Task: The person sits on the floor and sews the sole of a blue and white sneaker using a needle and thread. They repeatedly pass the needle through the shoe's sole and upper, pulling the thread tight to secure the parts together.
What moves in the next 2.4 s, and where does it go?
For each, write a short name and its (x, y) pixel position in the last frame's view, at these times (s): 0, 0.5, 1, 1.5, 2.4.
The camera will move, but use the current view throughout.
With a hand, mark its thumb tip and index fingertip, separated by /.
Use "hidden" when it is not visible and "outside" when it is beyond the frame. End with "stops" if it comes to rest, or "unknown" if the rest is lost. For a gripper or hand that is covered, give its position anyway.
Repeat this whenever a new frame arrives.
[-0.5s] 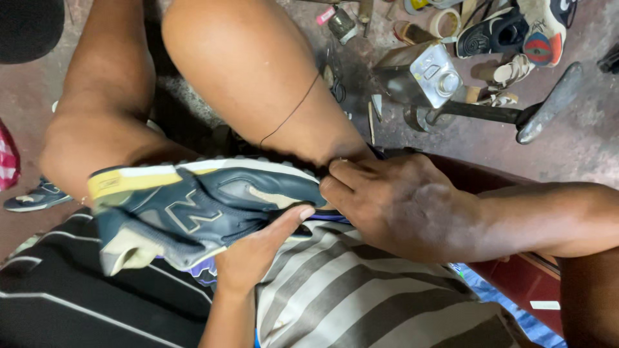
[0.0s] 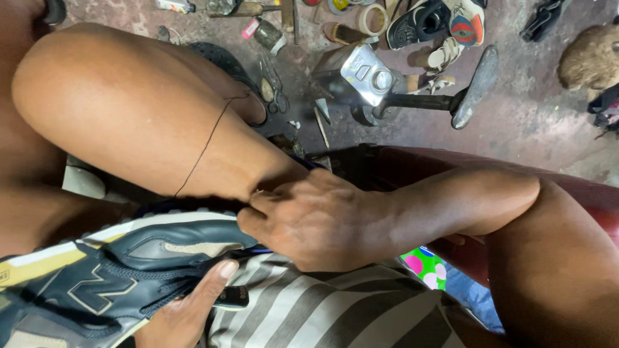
blue and white sneaker: (111, 278) (118, 271) (130, 270) (124, 300) (162, 251)
sewing awl with brass-colored handle: hidden hidden (248, 224) (255, 235) (311, 192)
left hand: (229, 269)/(218, 252) (223, 251)/(199, 230) (163, 303)/(153, 280) outside (167, 318)/(163, 312)
right hand: (280, 237)/(261, 217) (275, 236)/(248, 211) (271, 222)/(264, 214) (212, 321)/(181, 337) (250, 278)/(224, 280)

